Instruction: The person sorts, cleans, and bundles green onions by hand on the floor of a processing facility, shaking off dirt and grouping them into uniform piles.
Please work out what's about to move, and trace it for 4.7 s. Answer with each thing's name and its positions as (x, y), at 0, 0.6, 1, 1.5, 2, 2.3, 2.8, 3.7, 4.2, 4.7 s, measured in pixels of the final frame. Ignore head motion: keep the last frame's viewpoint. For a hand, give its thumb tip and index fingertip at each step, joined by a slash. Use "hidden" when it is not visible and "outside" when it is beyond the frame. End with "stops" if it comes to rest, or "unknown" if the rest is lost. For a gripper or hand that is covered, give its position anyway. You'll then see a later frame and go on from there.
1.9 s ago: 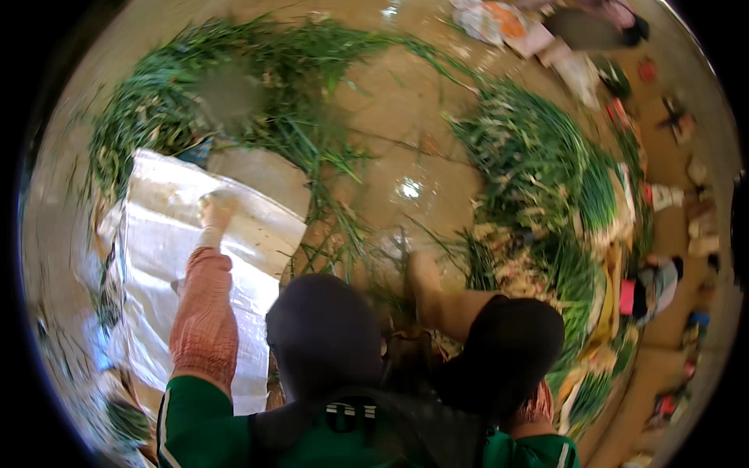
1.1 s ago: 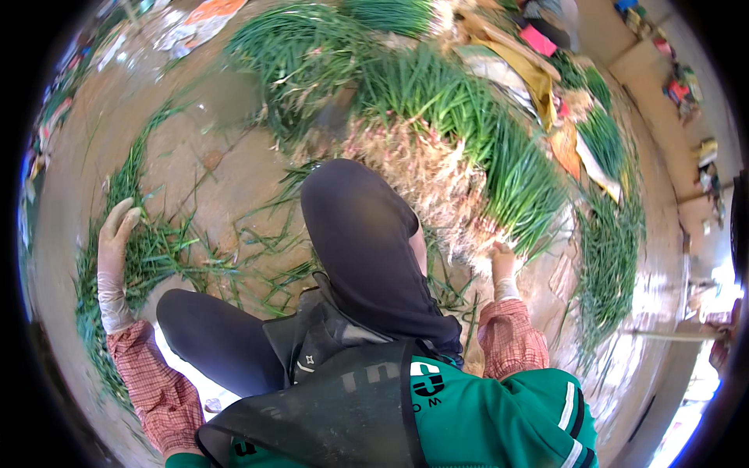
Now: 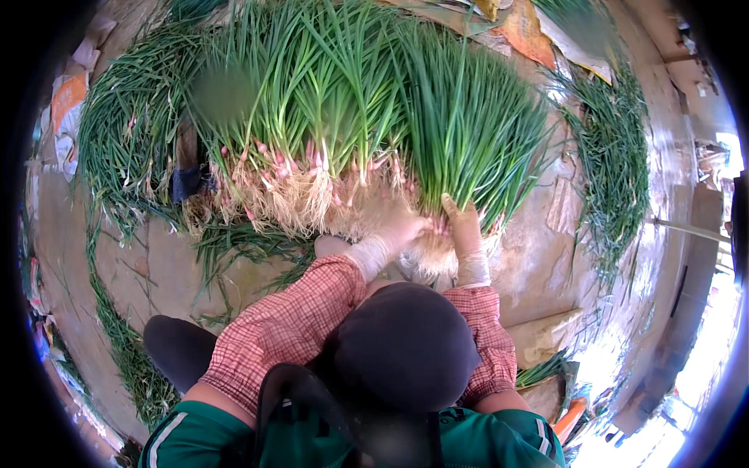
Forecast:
small bunch of green onions: (451, 175) (442, 174) (447, 166) (473, 132) (268, 113) (242, 98) hidden hidden outside (256, 443)
left hand: (421, 222)/(399, 200) (432, 180)/(413, 184) (448, 187)/(415, 192) (475, 151)/(475, 166) (307, 133)/(339, 137) (298, 117)/(338, 101) (82, 139)/(102, 73) unknown
right hand: (439, 195)/(454, 193) (451, 198)/(437, 201) (441, 196)/(432, 209) (456, 169)/(465, 156) (337, 103)/(372, 85) (329, 196)/(320, 100) unknown

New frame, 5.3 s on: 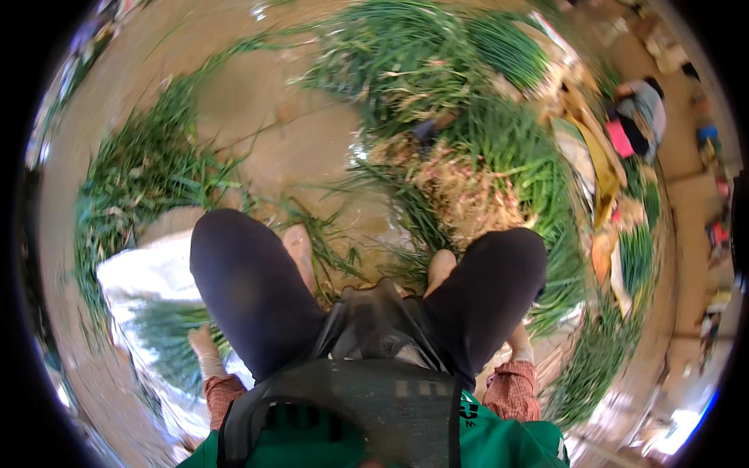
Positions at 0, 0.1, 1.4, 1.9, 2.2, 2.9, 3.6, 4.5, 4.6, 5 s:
large pile of green onions: (503, 193) (503, 193) (503, 193) (503, 193) (484, 178) (487, 182) (489, 202) (504, 207) (499, 215) (493, 229)
brown and dark blue sack: (431, 129) (431, 129) (413, 100) (409, 92) (402, 99) (413, 117) stops
left hand: (207, 333)/(204, 328) (155, 262)/(151, 253) (392, 90)/(398, 88) (390, 70)/(396, 70) (384, 88)/(390, 86) (431, 139)/(426, 141) (449, 160)/(453, 159) (483, 156)/(482, 165) (484, 151)/(483, 161) (482, 149)/(482, 160)
right hand: (500, 320)/(498, 314) (492, 310)/(497, 303) (520, 299)/(521, 295) (434, 152)/(425, 151) (395, 146)/(400, 139) (453, 159)/(459, 160) (490, 170)/(493, 163) (541, 212)/(543, 196) (560, 283)/(565, 277) (529, 319)/(525, 320)

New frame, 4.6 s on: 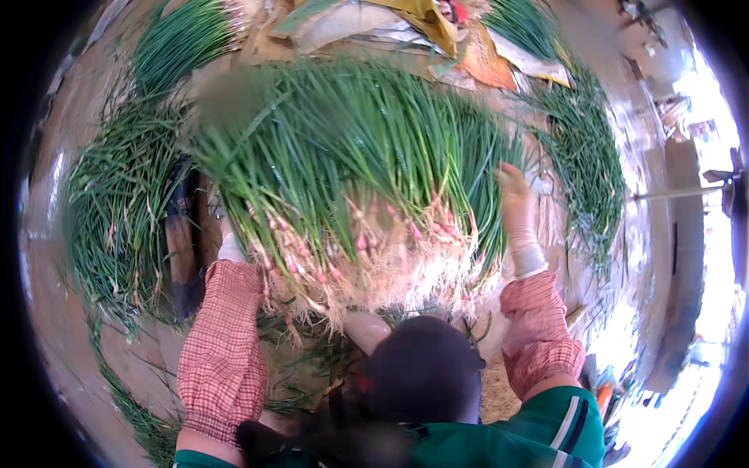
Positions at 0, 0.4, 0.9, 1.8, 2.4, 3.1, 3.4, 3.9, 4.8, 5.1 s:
large pile of green onions: (357, 187) (370, 194) (371, 187) (361, 150) (131, 280) (164, 388) (162, 412) (172, 426) (181, 446) (185, 444)
right hand: (496, 191)/(494, 176) (504, 213)/(501, 213) (501, 180)/(498, 184) (503, 166)/(497, 163) (181, 117)/(174, 109) (125, 290)/(127, 279) (112, 336)/(108, 325) (156, 414)/(157, 407) (146, 406)/(144, 395) (167, 422)/(159, 407)

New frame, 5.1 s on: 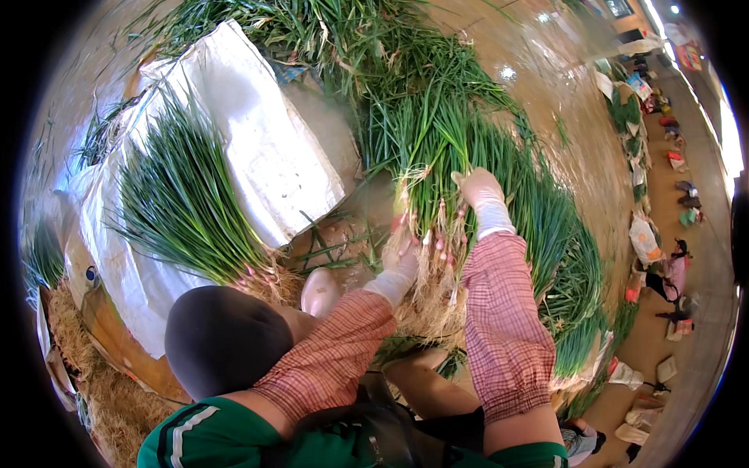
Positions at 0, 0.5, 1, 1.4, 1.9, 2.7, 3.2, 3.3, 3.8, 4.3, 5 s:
large pile of green onions: (456, 211) (440, 198) (430, 209) (443, 219) (457, 242) (482, 244) stops
thick bunch of green onions: hidden hidden hidden hidden hidden (417, 207) (388, 183) (399, 182) (403, 194) (449, 250) (447, 271)
few green onion stalks: (462, 158) (427, 134) (433, 157) (432, 178) (506, 205) (448, 235) (424, 185) (416, 189) hidden hidden hidden
left hand: (414, 230)/(418, 224) (414, 232)/(414, 226) (403, 226)/(427, 214) (401, 228)/(392, 215) (366, 237)/(361, 221) (387, 259)/(360, 218) (354, 209)/(344, 199) (386, 188)/(362, 190) (387, 214)/(395, 205) (456, 275)/(475, 261) (456, 314)/(457, 316)
right hand: (462, 173)/(475, 182) (430, 141)/(443, 160) (437, 177)/(448, 194) (438, 203)/(443, 209) (502, 227)/(492, 228) (440, 265)/(442, 263) (413, 212)/(410, 213) (398, 215)/(400, 219) (399, 229)/(397, 225) (511, 341)/(521, 313) (490, 299)/(502, 280)

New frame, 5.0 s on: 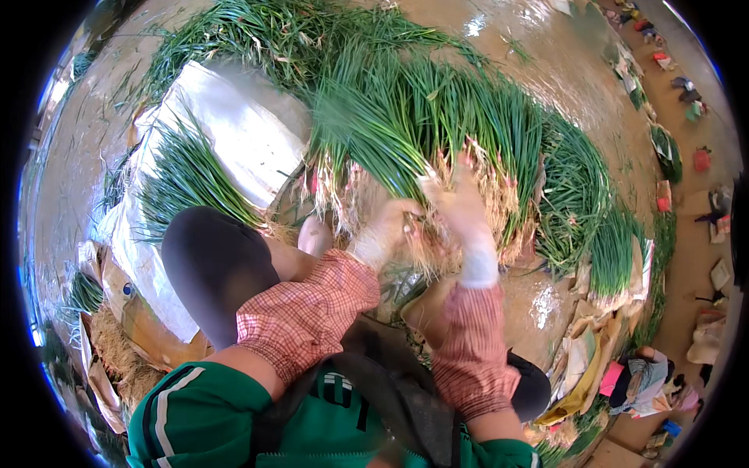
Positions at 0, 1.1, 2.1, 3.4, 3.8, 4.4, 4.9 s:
thick bunch of green onions: (392, 164) (414, 155) (371, 184) (360, 167) (338, 173) (352, 177) (351, 178)
few green onion stalks: hidden hidden hidden hidden (430, 146) (413, 168) hidden
left hand: (419, 204)/(421, 206) (444, 163)/(448, 161) (380, 215)/(401, 204) (382, 212)/(391, 210) (364, 200)/(372, 195) (380, 214)/(387, 213) (363, 208)/(377, 205)
right hand: (447, 180)/(458, 163) (459, 239)/(469, 230) (439, 110)/(439, 104) (439, 170)/(441, 169) (437, 157)/(435, 160) (413, 187)/(404, 186) (431, 149)/(441, 160)

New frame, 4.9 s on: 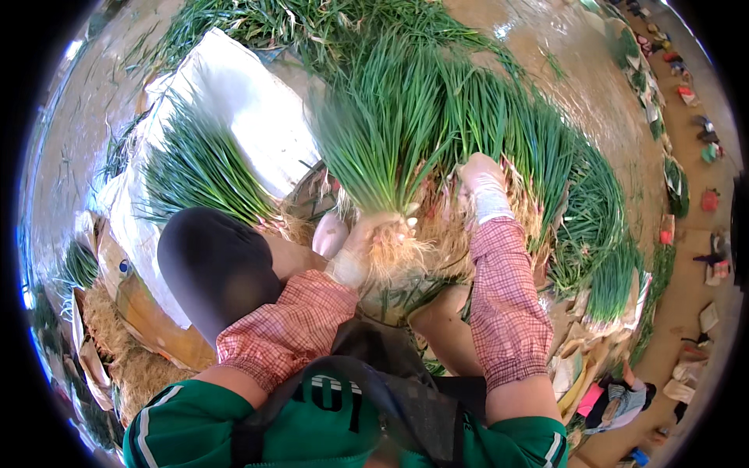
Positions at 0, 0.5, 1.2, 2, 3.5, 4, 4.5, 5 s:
thick bunch of green onions: (380, 181) (389, 190) (387, 190) (380, 180) (360, 171) (367, 183) (358, 178) (399, 189)
few green onion stalks: (470, 152) (442, 190) hidden hidden hidden hidden hidden hidden
few green onion stalks: hidden hidden (482, 147) (448, 162) hidden hidden hidden hidden
handful of green onions: hidden hidden hidden hidden (455, 144) (454, 167) (449, 178) (437, 202)
left hand: (390, 215)/(403, 212) (412, 232)/(417, 232) (403, 231)/(425, 222) (397, 216)/(417, 205) (371, 208)/(389, 207) (371, 216)/(388, 206) (366, 223)/(380, 217) (401, 243)/(404, 249)
right hand: (465, 161)/(472, 173) (435, 212)/(428, 205) (472, 168)/(480, 171) (440, 194)/(442, 195) (467, 150)/(453, 152) (456, 186)/(450, 178) (439, 199)/(433, 191) (424, 221)/(435, 219)

